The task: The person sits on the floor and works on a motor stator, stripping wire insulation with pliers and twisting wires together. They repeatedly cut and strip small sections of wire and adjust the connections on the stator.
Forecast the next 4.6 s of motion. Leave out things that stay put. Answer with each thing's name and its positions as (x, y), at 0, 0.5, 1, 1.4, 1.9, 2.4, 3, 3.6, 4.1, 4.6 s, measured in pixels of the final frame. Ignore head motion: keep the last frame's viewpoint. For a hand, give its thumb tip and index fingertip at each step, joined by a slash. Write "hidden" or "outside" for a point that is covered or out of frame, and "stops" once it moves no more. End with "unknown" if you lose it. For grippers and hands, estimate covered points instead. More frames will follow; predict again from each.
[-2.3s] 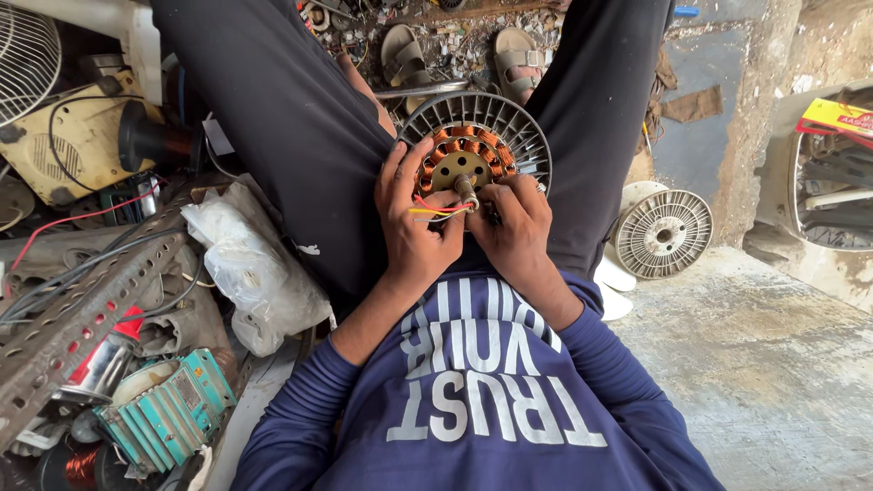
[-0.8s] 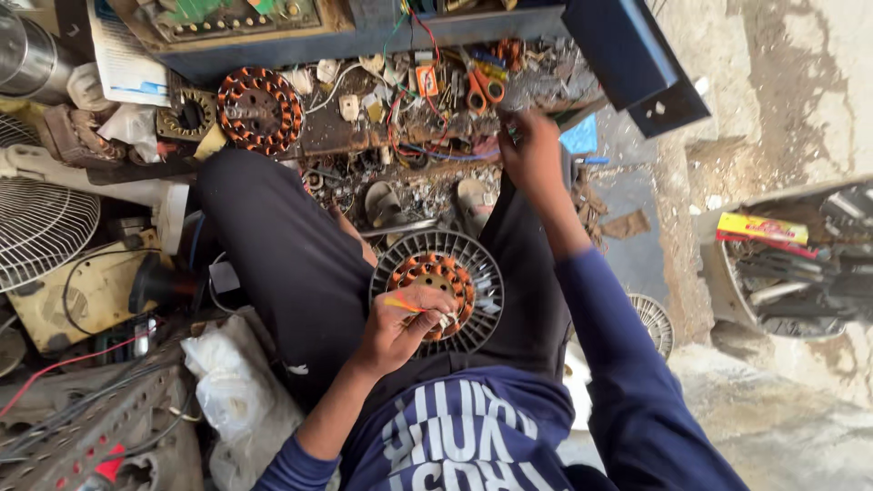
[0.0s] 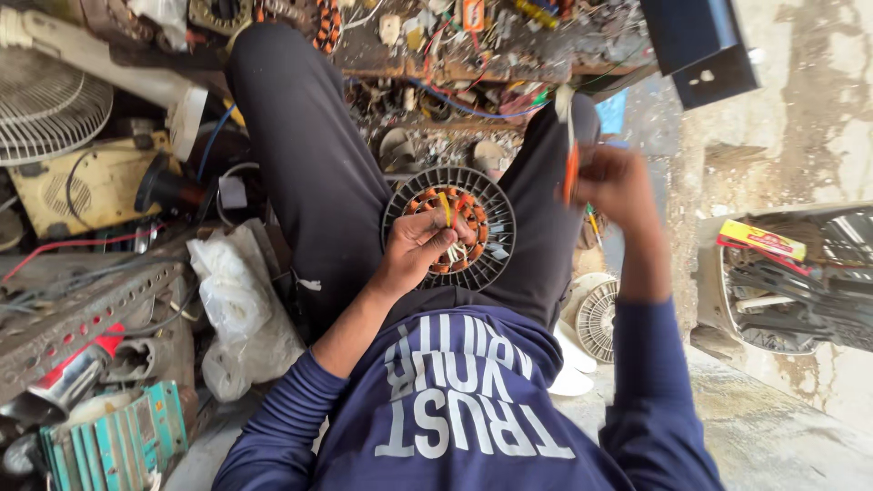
copper-wound motor stator: (446, 229) (452, 236) (449, 229) (449, 226) (452, 223) (452, 223) (453, 227) (459, 222) (457, 205) (450, 209)
orange-handled scissors: (569, 153) (519, 268) (512, 247) (512, 245) (515, 241) (520, 244) (530, 250) (592, 153) hidden hidden
left hand: (453, 235)/(461, 237) (485, 218)/(485, 230) (488, 224)/(480, 242) (487, 226)/(495, 237) (484, 223)/(497, 233) (484, 219)/(494, 236) (488, 220)/(485, 242) (452, 187)/(464, 200) (468, 227)/(471, 198) (463, 235)/(463, 211)
right hand: (563, 184)/(564, 162) (511, 294)/(520, 275) (522, 270)/(523, 255) (511, 280)/(523, 255) (517, 277)/(522, 255) (520, 272)/(519, 262) (530, 280)/(530, 264) (574, 174)/(588, 160) unknown

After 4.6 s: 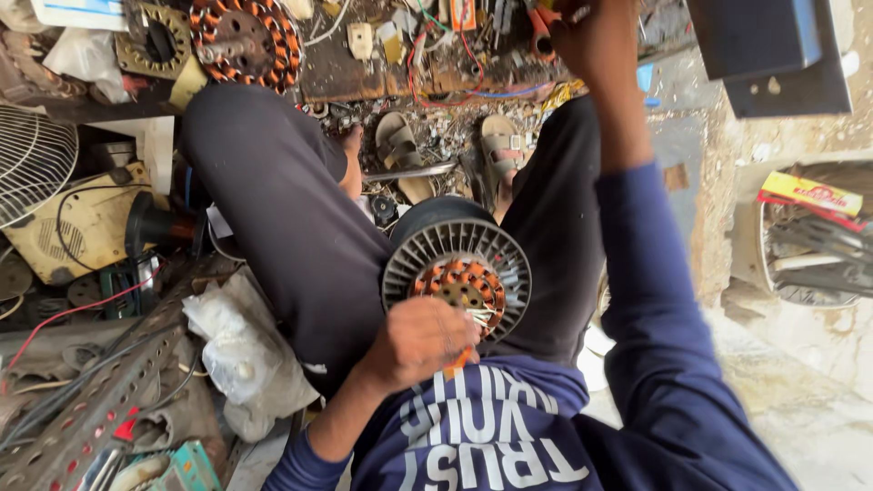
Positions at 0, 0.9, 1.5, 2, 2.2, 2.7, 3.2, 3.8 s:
copper-wound motor stator: (460, 300) (469, 323) stops
small spool of white thread: hidden hidden (400, 102) (620, 409) (623, 445) outside outside outside
left hand: (477, 357)/(476, 337) (399, 211)/(414, 203) (382, 127)/(375, 101) (269, 358)/(262, 349) (312, 396)/(310, 379) (341, 436)/(332, 426) outside/(514, 480) (475, 465)/(466, 439)

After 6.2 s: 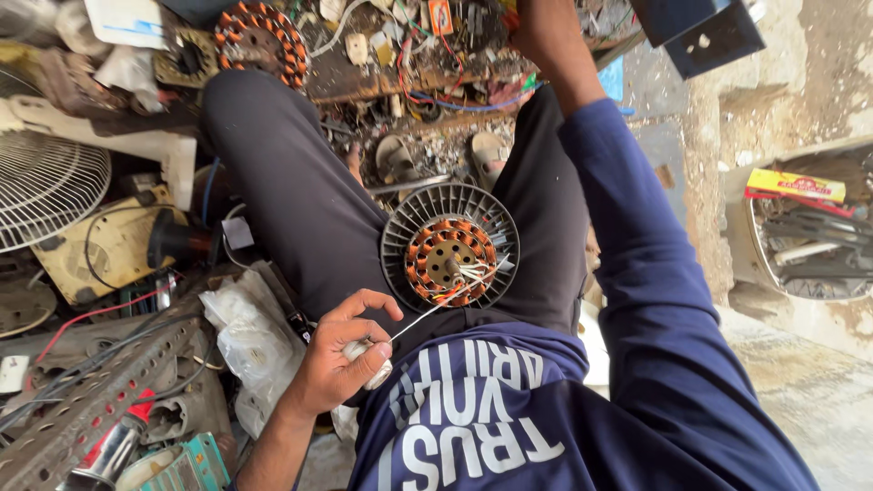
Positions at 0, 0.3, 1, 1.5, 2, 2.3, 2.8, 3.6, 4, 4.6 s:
orange-handled scissors: hidden (579, 144) (461, 403) (470, 402) (466, 403) (469, 398) (480, 385) (472, 391) (479, 395) (485, 394)
small spool of white thread: (368, 363) (365, 348) (410, 382) (402, 377) (411, 386) (415, 390) (414, 383) (411, 384) (425, 385) (421, 387)
left hand: (387, 350)/(385, 355) (377, 347)/(377, 350) (424, 394)/(426, 393) (420, 383)/(426, 387) (431, 390)/(432, 391) (438, 387)/(424, 395) (435, 381)/(432, 394) (440, 380)/(428, 392) (438, 377)/(452, 360) (450, 383)/(427, 390)
right hand: (515, 24)/(523, 4) (588, 171)/(575, 163) (468, 453)/(451, 426) (477, 452)/(464, 431) (469, 454)/(461, 433) (475, 446)/(469, 432) (504, 422)/(478, 420) (485, 437)/(477, 431) (483, 447)/(482, 429) (512, 438)/(487, 433)

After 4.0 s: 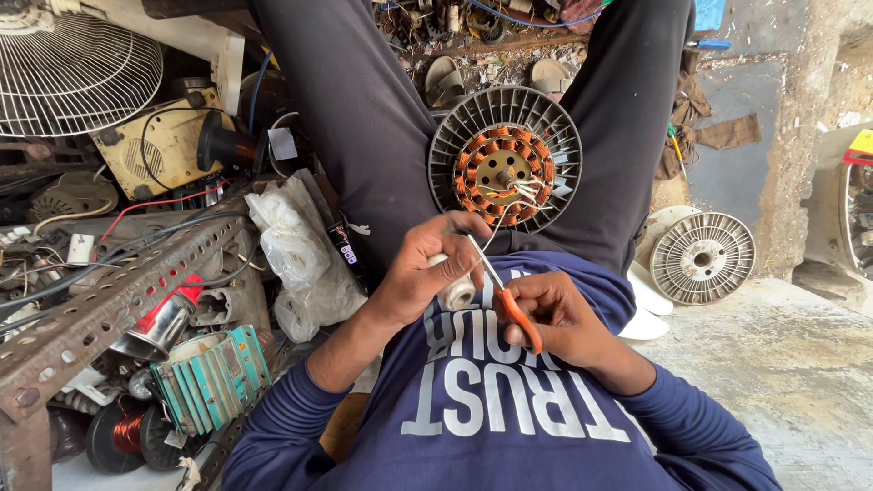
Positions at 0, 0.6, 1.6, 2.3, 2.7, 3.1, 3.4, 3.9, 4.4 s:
copper-wound motor stator: (503, 175) (503, 175) (503, 175) (503, 175) (503, 175) (503, 175) (503, 175) (503, 175) (495, 199)
orange-handled scissors: (506, 297) (514, 293) outside outside stops
small spool of white thread: (453, 282) (448, 283) (417, 5) outside outside outside outside outside hidden
length of white thread: hidden hidden (428, 82) outside outside outside (395, 235) (524, 303) (556, 215)
left hand: (469, 257)/(485, 248) (480, 267)/(455, 275) outside outside outside (354, 11)/(363, 13) (431, 283)/(435, 259) (513, 317)/(509, 302) (482, 229)/(470, 201)
right hand: (506, 339)/(506, 326) (538, 326)/(511, 328) outside outside outside outside (520, 99)/(505, 53) (546, 301)/(547, 303) (591, 229)/(588, 218)

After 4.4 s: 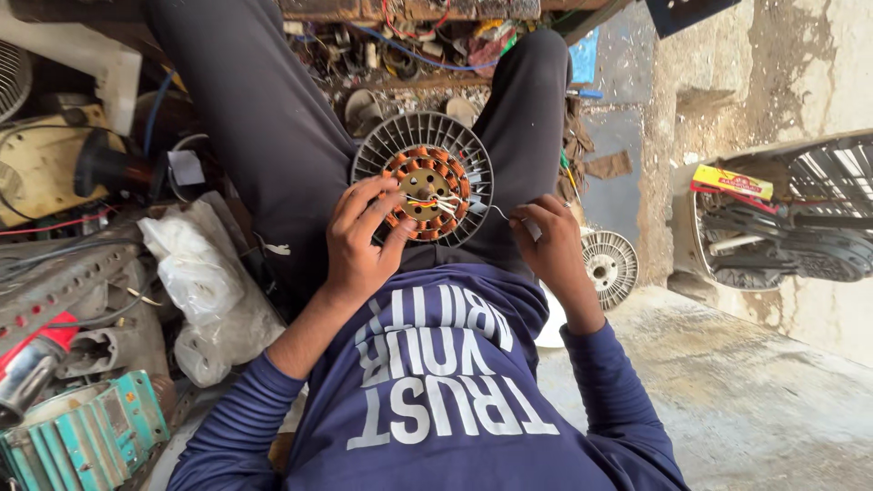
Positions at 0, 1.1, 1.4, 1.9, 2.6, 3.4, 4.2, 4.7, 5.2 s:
copper-wound motor stator: (426, 192) (439, 172) (429, 172) (439, 172) (434, 181) (441, 167) stops
length of white thread: (484, 206) (450, 214) (442, 216) (450, 189) (440, 196) (440, 186) (459, 209) (459, 206) (463, 201)
left hand: (414, 221)/(401, 191) (443, 237)/(435, 219) (437, 222)/(429, 213) (429, 198)/(420, 177) (418, 198)/(412, 193) (386, 193)/(379, 189) (442, 215)/(445, 206) (451, 209)/(454, 176) (449, 205)/(460, 189)
right hand: (516, 222)/(513, 211) (451, 229)/(446, 219) (454, 219)/(451, 213) (464, 185)/(465, 174) (464, 193)/(470, 169) (502, 201)/(505, 189) (484, 205)/(485, 200) (463, 229)/(466, 218) (467, 216)/(469, 209)

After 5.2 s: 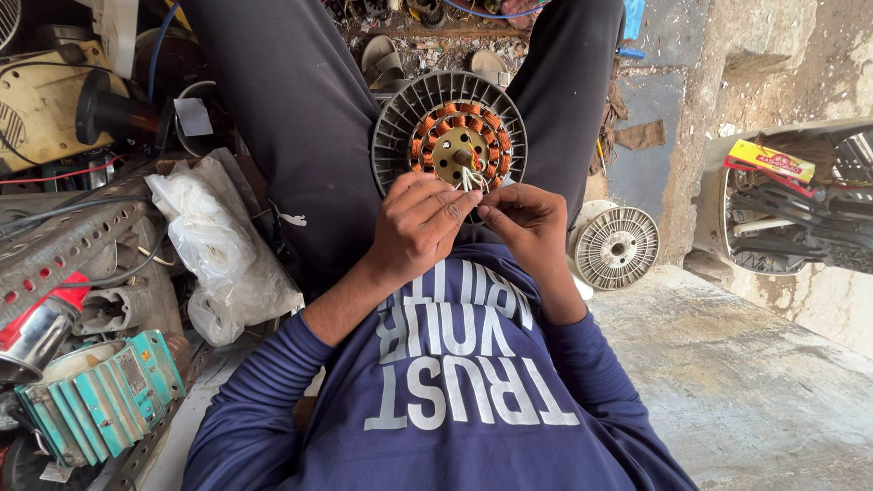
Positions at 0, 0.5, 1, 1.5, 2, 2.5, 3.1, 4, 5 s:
length of white thread: (480, 196) (477, 201) (478, 177) (463, 184) (476, 208) (477, 199) (479, 200) (467, 182) (480, 183)
left hand: (466, 203)/(480, 188) (481, 214)/(473, 200) (436, 181)/(436, 192) (416, 185)/(414, 187) (468, 202)/(470, 175) (467, 211)/(479, 175) (475, 220)/(495, 204) (394, 194)/(409, 201) (461, 201)/(450, 192)
right hand: (483, 210)/(485, 203) (491, 207)/(489, 202) (525, 157)/(544, 156) (525, 161)/(527, 167) (475, 223)/(503, 213) (475, 215)/(478, 207) (492, 208)/(488, 205) (534, 162)/(551, 166) (504, 173)/(511, 170)

